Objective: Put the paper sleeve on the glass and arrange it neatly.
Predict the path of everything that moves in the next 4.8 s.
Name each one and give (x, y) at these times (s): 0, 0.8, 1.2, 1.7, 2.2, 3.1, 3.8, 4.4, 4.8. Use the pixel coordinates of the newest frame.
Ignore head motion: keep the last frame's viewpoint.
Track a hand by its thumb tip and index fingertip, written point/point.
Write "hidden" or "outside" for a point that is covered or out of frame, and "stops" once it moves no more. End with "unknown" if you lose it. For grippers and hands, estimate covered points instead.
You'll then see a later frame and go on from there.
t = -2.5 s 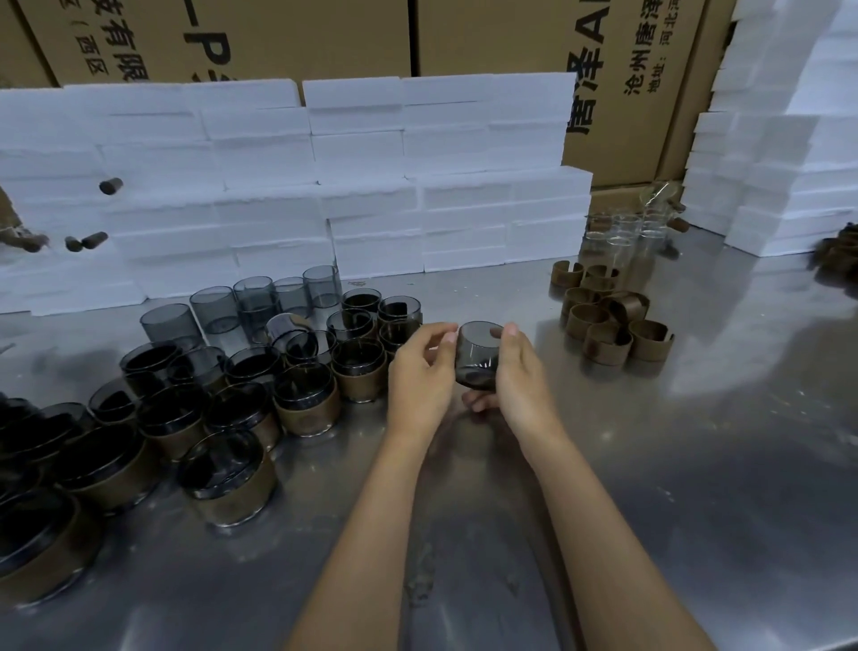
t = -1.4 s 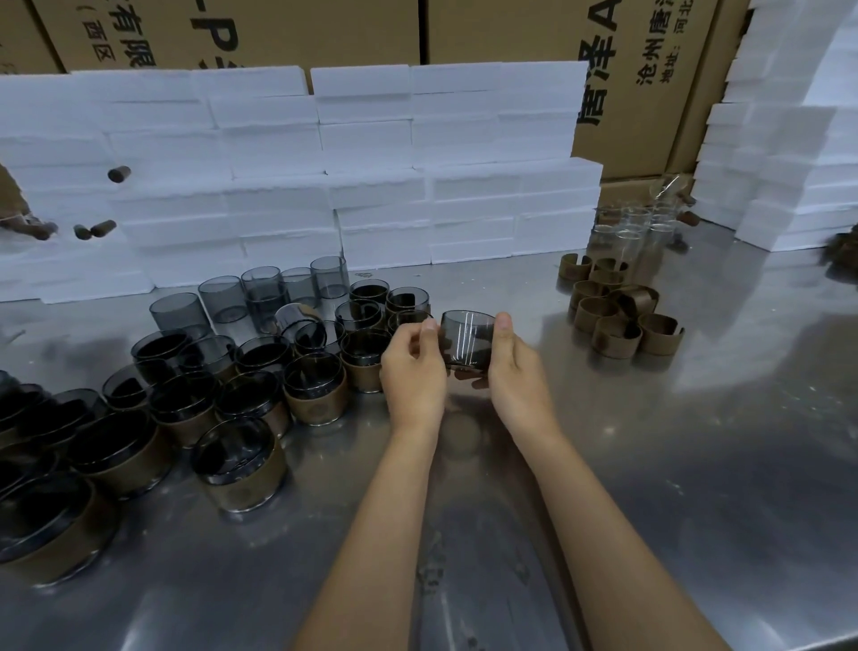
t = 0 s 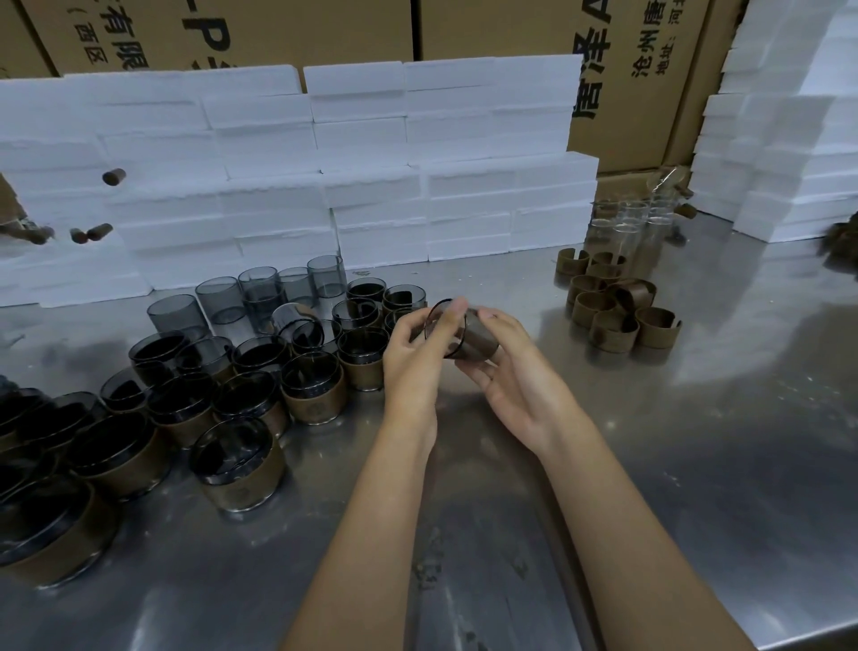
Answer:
smoky gray glass: (463, 332) (482, 336) (476, 335) (474, 338) (472, 329) (472, 332) (483, 360) (478, 383) (477, 386)
brown paper sleeve: (613, 332) (613, 332) (613, 332) (619, 331) (491, 319) (471, 344) (482, 370) (478, 374) (477, 376)
left hand: (471, 302)/(450, 310) (470, 320)/(468, 309) (478, 321)/(468, 311) (473, 322)/(468, 311) (479, 305)/(476, 310) (466, 322)/(469, 318) (463, 329)/(477, 332) (471, 326)/(462, 350) (462, 324)/(447, 357)
right hand: (477, 316)/(468, 308) (486, 305)/(483, 311) (507, 331)/(487, 322) (605, 342)/(603, 330) (500, 355)/(488, 349) (500, 287)/(473, 325) (483, 313)/(485, 320) (462, 319)/(480, 337) (465, 320)/(485, 340)

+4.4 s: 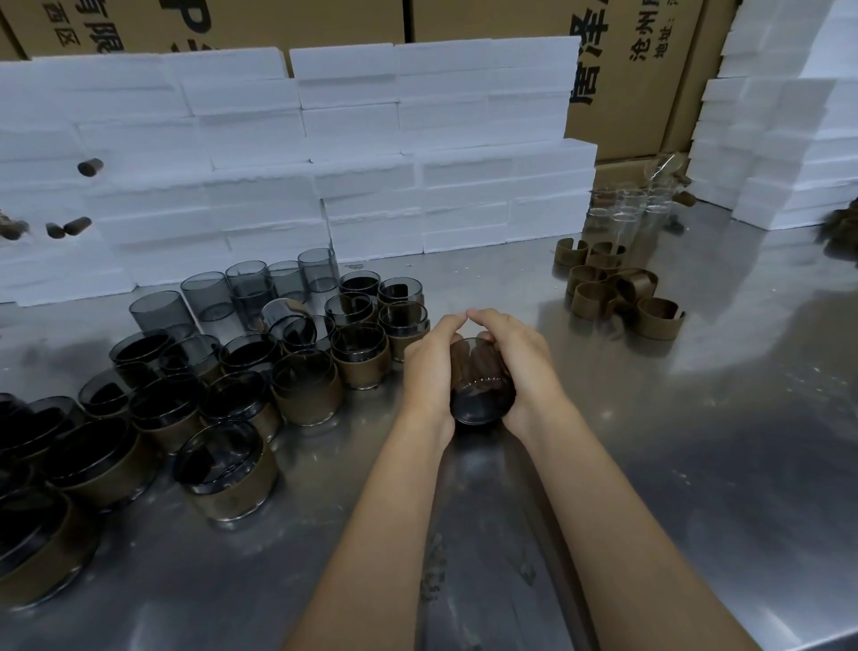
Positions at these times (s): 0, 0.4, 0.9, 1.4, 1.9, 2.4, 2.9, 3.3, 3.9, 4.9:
smoky gray glass: (479, 380) (478, 383) (512, 340) (461, 307) (474, 322) (458, 346) (371, 345) stops
smoky gray glass: (255, 302) (255, 302) (255, 302) (255, 302) (255, 302) (255, 302) (255, 302) (249, 309) (459, 259) (473, 337)
brown paper sleeve: (479, 370) (478, 372) (519, 335) (461, 307) (474, 330) (461, 354) (373, 358) stops
left hand: (470, 320)/(461, 345) (461, 318)/(446, 353) (518, 312)/(494, 319) (424, 295)/(465, 302) (448, 300)/(470, 309) (424, 310)/(437, 295) (319, 247)/(330, 236) (259, 306)/(250, 310) (455, 235)/(433, 237) (451, 302)/(463, 323)
right hand: (461, 313)/(480, 332) (464, 314)/(486, 334) (541, 290)/(524, 301) (463, 310)/(455, 306) (453, 345)/(483, 305) (439, 358)/(467, 323) (475, 302)/(458, 301) (475, 299)/(455, 306) (517, 263)/(489, 283) (505, 306)/(487, 317)

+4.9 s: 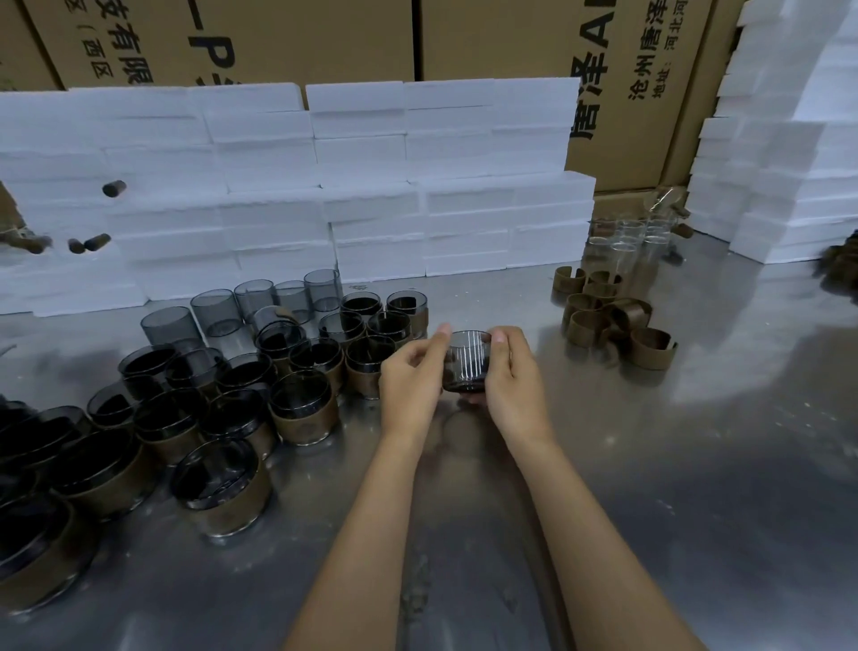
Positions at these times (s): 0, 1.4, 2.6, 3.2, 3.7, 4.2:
smoky gray glass: (466, 361) (455, 347) (455, 349) (471, 351) stops
brown paper sleeve: (652, 349) (652, 349) (652, 349) (652, 349) (660, 346) (525, 341)
left hand: (447, 327)/(458, 347) (442, 304)/(474, 329) (430, 327)/(453, 328) (454, 327)/(470, 335) (458, 325)/(467, 334) (462, 322)/(466, 331)
right hand: (499, 332)/(482, 342) (456, 315)/(431, 341) (465, 324)/(455, 329) (474, 330)/(475, 329) (590, 348)/(621, 329) (523, 361)/(529, 358)

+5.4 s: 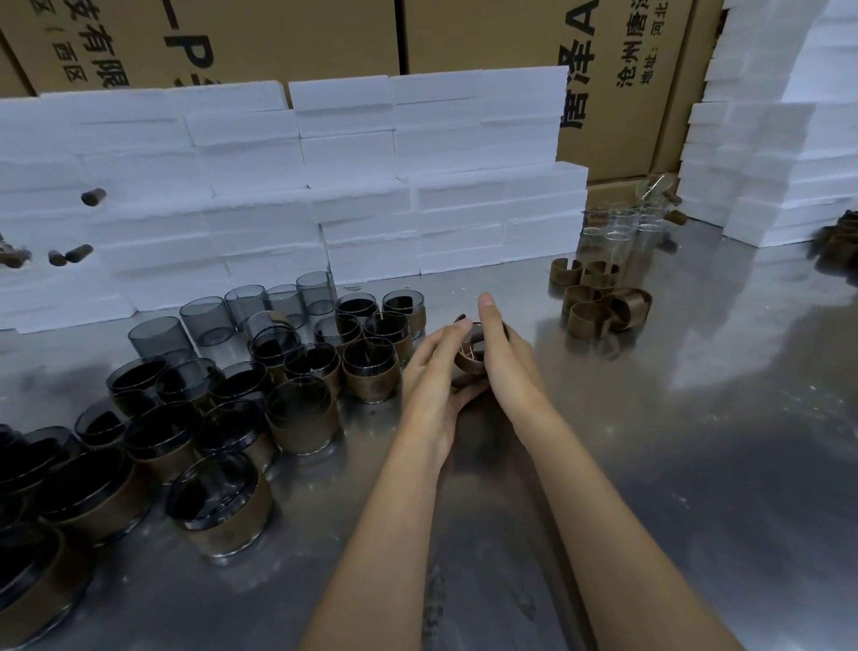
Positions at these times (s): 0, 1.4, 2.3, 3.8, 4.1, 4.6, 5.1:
smoky gray glass: (471, 350) (483, 375) (486, 394) (434, 354) stops
smoky gray glass: (316, 293) (316, 293) (316, 293) (316, 293) (316, 293) (318, 291) (333, 241)
brown paper sleeve: (472, 357) (483, 386) (486, 382) (435, 363) stops
left hand: (471, 328)/(474, 326) (462, 328)/(483, 345) (471, 326)/(467, 358) (400, 316)/(436, 339) (398, 322)/(416, 308) (312, 291)/(318, 276) (341, 239)/(335, 240)
right hand: (486, 292)/(457, 335) (492, 323)/(490, 344) (471, 319)/(483, 345) (476, 333)/(458, 365) (457, 345)/(442, 357) (476, 329)/(467, 353) (479, 333)/(466, 356)

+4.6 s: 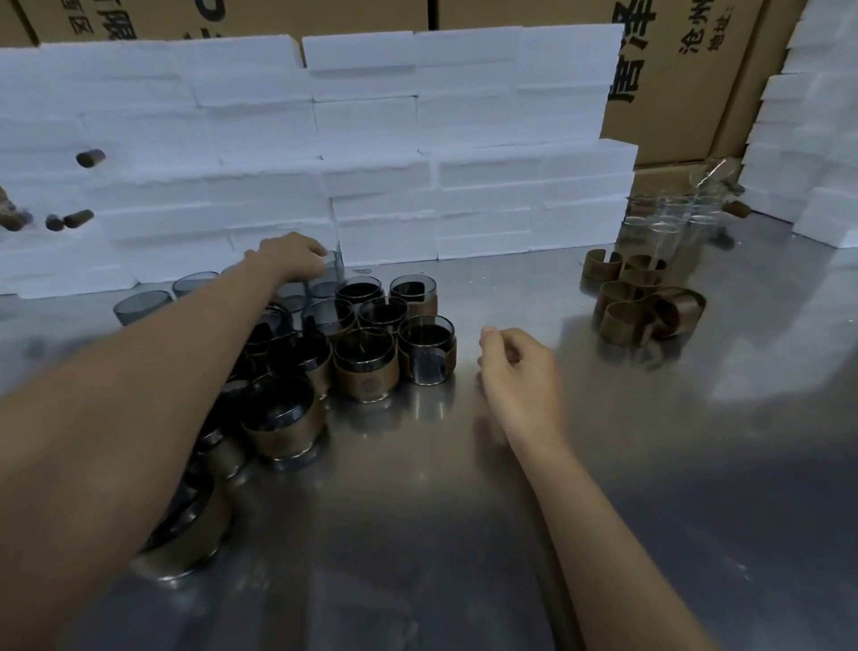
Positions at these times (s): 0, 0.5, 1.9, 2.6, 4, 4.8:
smoky gray glass: (323, 271) (337, 216) (482, 340) (495, 340) (481, 328) (492, 343)
left hand: (314, 271)/(323, 255) (345, 214)/(339, 214) (480, 315)/(477, 340) (476, 311)/(467, 313) (467, 324)/(470, 302) (468, 310)/(485, 313)
right hand: (491, 326)/(479, 353) (495, 331)/(478, 356) (520, 311)/(497, 327) (539, 311)/(491, 334) (514, 310)/(472, 326) (491, 303)/(508, 312)

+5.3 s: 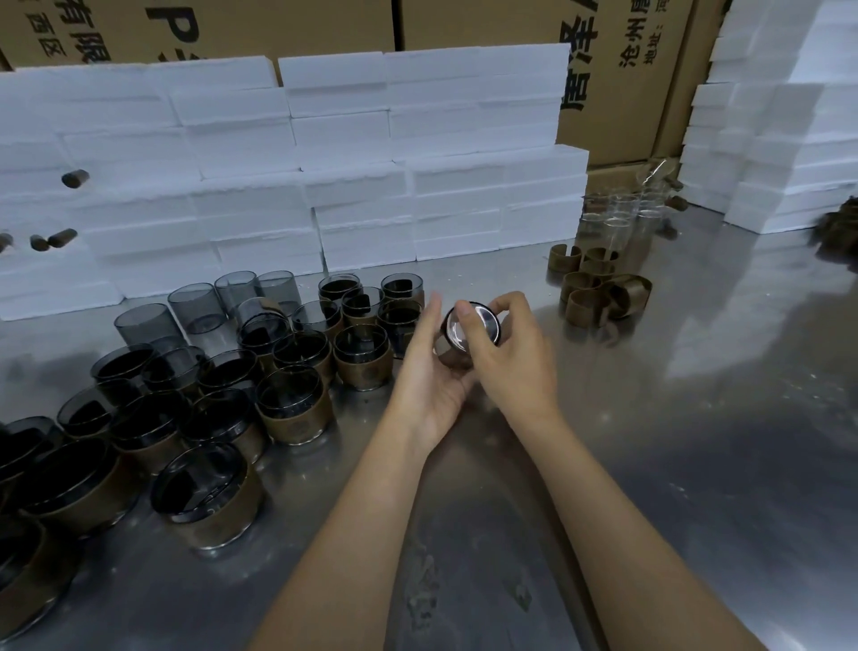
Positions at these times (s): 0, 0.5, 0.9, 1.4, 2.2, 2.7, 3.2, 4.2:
smoky gray glass: (468, 333) (463, 336) (461, 337) (465, 346) (462, 334) (477, 365) (469, 387) (474, 315)
brown paper sleeve: (585, 307) (586, 298) (537, 309) (477, 333) (460, 345) (476, 376) (468, 377) (474, 312)
left hand: (444, 302)/(478, 314) (462, 311)/(462, 315) (458, 309)/(459, 313) (473, 305)/(478, 310) (463, 315)/(470, 313) (454, 321)/(468, 332) (452, 317)/(439, 356) (447, 314)/(474, 314)
right hand: (462, 304)/(486, 320) (569, 307)/(586, 291) (543, 299)/(545, 331) (483, 327)/(473, 329) (484, 288)/(470, 325) (493, 313)/(486, 328) (457, 323)/(488, 346) (492, 311)/(476, 307)

